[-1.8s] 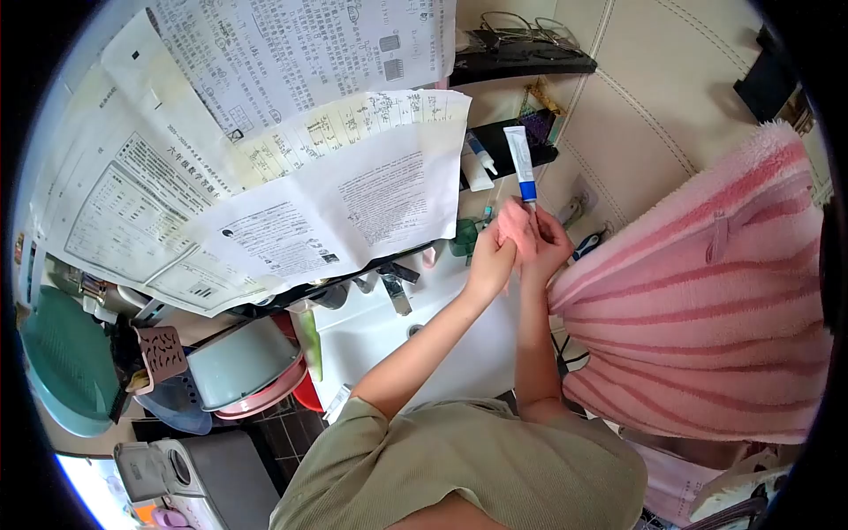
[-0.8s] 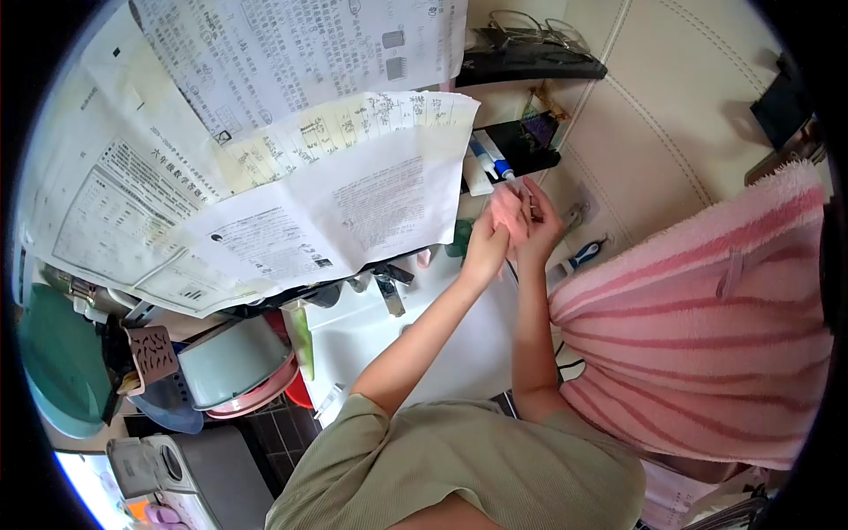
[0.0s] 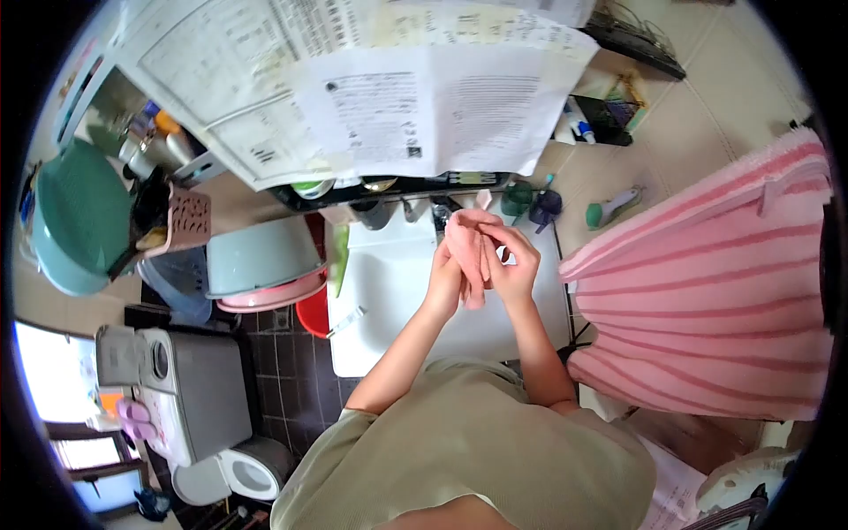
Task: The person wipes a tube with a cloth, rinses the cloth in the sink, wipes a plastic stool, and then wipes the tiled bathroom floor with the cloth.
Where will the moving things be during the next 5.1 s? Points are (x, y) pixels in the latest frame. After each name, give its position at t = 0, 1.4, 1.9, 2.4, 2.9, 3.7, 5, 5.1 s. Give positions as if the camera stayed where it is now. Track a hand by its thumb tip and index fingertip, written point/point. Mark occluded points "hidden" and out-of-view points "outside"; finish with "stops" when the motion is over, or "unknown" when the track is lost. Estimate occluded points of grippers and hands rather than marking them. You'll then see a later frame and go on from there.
pink cloth: (466, 248) (334, 375) (337, 372) (313, 351) (306, 359) (342, 344) (411, 313) (412, 308)
white tube with gold cap: (347, 321) (334, 328) (343, 326) (321, 337) (341, 365) (328, 322) (424, 287) (426, 279)
left hand: (468, 235)/(482, 229) (320, 372)/(334, 363) (322, 370)/(333, 362) (313, 348)/(312, 341) (298, 349)/(310, 337) (344, 340)/(340, 318) (427, 300)/(436, 288) (425, 291)/(435, 284)
right hand: (487, 239)/(487, 226) (345, 330)/(339, 321) (351, 331)/(349, 321) (331, 341)/(324, 330) (337, 361)/(331, 353) (367, 349)/(361, 330) (428, 282)/(415, 256) (430, 280)/(420, 249)

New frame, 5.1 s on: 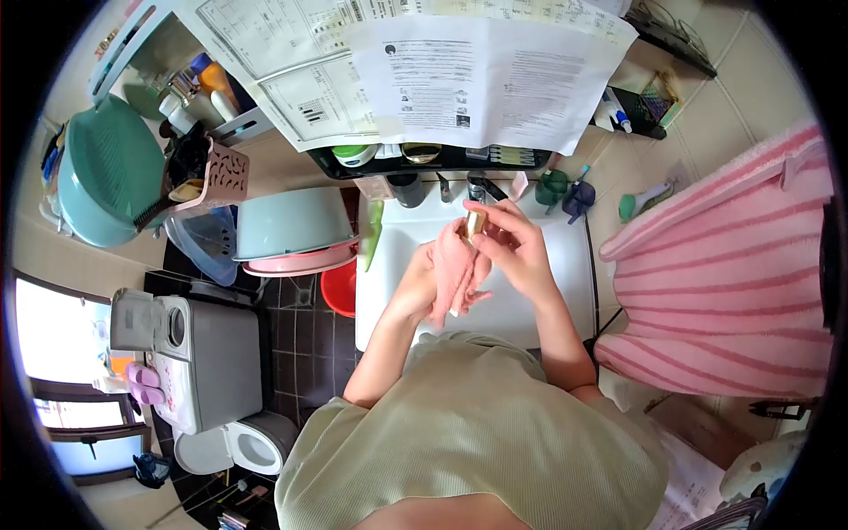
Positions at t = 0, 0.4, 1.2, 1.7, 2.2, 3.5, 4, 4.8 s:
pink cloth: (454, 268) (459, 266) (470, 249) (510, 198) (560, 221) (590, 200) (624, 189) (641, 162)
white tube with gold cap: (472, 238) (486, 236) (531, 228) (550, 213) (553, 170) (588, 157) (633, 145) (636, 118)
left hand: (469, 250)/(478, 247) (469, 244)/(482, 248) (472, 214)/(486, 208) (507, 162)/(527, 159) (574, 211)/(583, 189) (591, 196)/(598, 182) (627, 190)/(637, 188) (645, 156)/(653, 155)
right hand: (475, 239)/(467, 208) (493, 217)/(481, 205) (551, 231)/(560, 209) (553, 241)/(577, 230) (554, 231)/(573, 220) (590, 223)/(594, 218) (625, 191)/(635, 180) (648, 142)/(655, 136)

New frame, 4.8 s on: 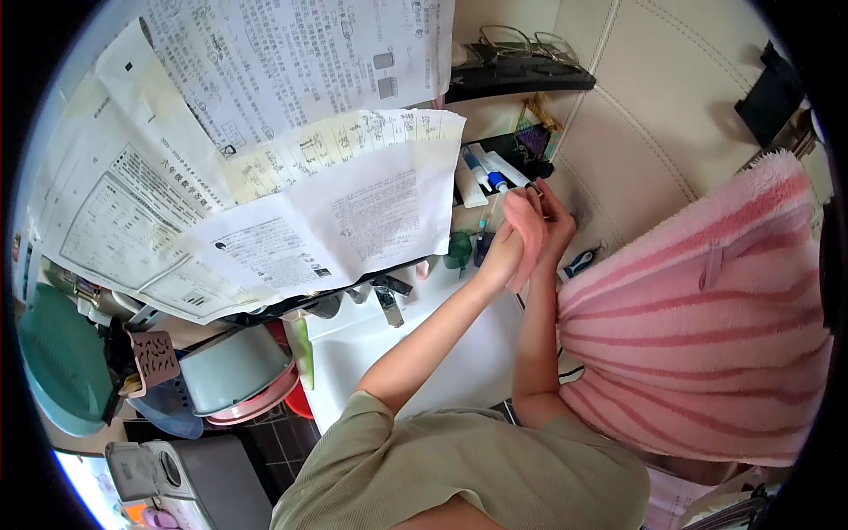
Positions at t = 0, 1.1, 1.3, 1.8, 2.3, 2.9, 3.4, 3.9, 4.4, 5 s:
pink cloth: (525, 229) (517, 237) (512, 243) (448, 309) (375, 372) (377, 390) (380, 375) (372, 391) (382, 422) (394, 401)
left hand: (526, 223)/(538, 212) (518, 212)/(530, 210) (514, 218)/(518, 201) (443, 289)/(449, 271) (362, 368)/(365, 355) (356, 377)/(368, 379) (358, 359)/(369, 359) (372, 389)/(370, 380) (375, 421)/(358, 404) (387, 389)/(391, 388)
right hand: (531, 194)/(538, 181) (534, 192)/(531, 175) (536, 221)/(528, 196) (454, 300)/(458, 270) (380, 353)/(370, 338) (380, 379)/(373, 372) (386, 376)/(379, 355) (385, 382)/(377, 372) (386, 424)/(383, 416) (393, 385)/(392, 382)

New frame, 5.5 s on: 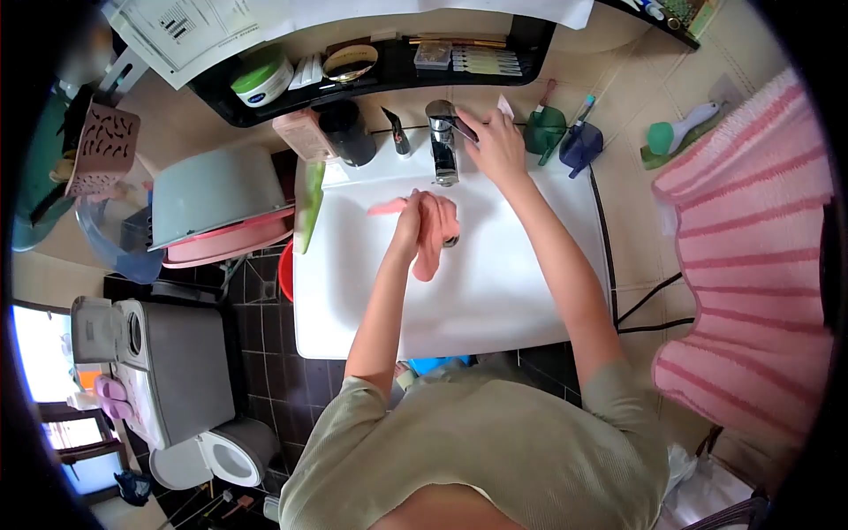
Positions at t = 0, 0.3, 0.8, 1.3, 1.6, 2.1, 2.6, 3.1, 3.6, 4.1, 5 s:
pink cloth: (431, 228) (441, 218) (455, 214) (430, 213) (442, 212) (442, 231) (448, 222) (447, 224) (443, 227) (450, 224) (445, 218)
left hand: (415, 189)/(430, 198) (439, 194)/(449, 200) (435, 190)/(444, 187) (415, 206)/(406, 203) (426, 206)/(415, 200) (430, 189)/(440, 202) (430, 192)/(440, 207) (436, 208)/(453, 204) (431, 213)/(445, 209) (440, 205)/(460, 209) (436, 213)/(436, 211)
right hand: (473, 140)/(462, 112) (469, 131)/(452, 112) (470, 180)/(478, 168) (455, 198)/(452, 189) (454, 197)/(452, 192) (428, 204)/(436, 205) (450, 188)/(448, 191) (453, 214)/(450, 210) (446, 205)/(449, 209) (453, 199)/(457, 201) (460, 195)/(462, 199)

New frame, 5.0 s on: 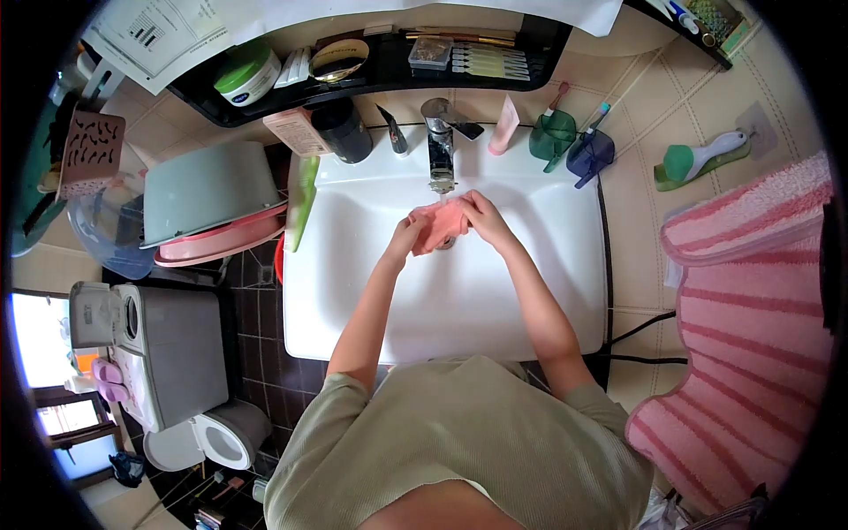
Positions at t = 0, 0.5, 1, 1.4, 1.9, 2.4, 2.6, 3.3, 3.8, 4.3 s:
pink cloth: (440, 224) (439, 236) (437, 215) (436, 224) (435, 219) (433, 228) (433, 247) (428, 280) (420, 270) (411, 307)
left hand: (430, 218)/(432, 215) (426, 245)/(429, 241) (436, 249)/(424, 229) (412, 214)/(448, 214) (445, 216)/(449, 207) (442, 223)/(447, 229) (441, 244)/(442, 250) (421, 272)/(437, 257) (406, 270)/(405, 257) (433, 319)/(439, 319)
right hand: (456, 202)/(459, 206) (463, 235)/(466, 215) (452, 204)/(439, 205) (444, 236)/(444, 229) (470, 172)/(475, 132) (467, 217)/(449, 194) (452, 254)/(426, 231) (429, 294)/(443, 290) (424, 292)/(418, 275) (411, 285)/(405, 277)

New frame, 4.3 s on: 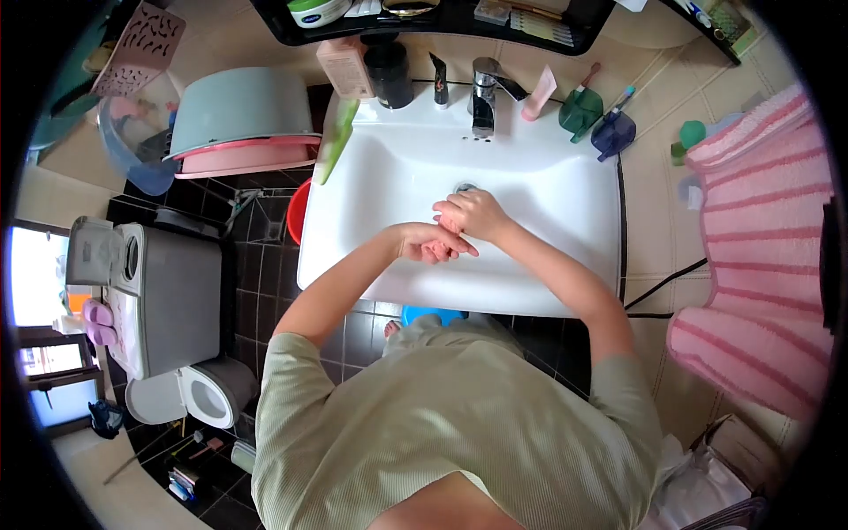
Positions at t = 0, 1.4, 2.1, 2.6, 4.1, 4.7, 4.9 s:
pink cloth: (441, 238) (414, 218) (392, 234) (387, 226) (387, 321) (366, 364) (353, 362)
left hand: (463, 250)/(468, 253) (426, 229)/(431, 241) (394, 231)/(405, 207) (392, 216)/(410, 204) (401, 342)/(394, 308) (358, 376)/(360, 358) (328, 360)/(338, 352)
right hand: (443, 218)/(439, 209) (438, 228)/(419, 202) (389, 241)/(392, 247) (384, 246)/(391, 239) (393, 341)/(397, 327) (380, 362)/(378, 358) (370, 354)/(360, 362)

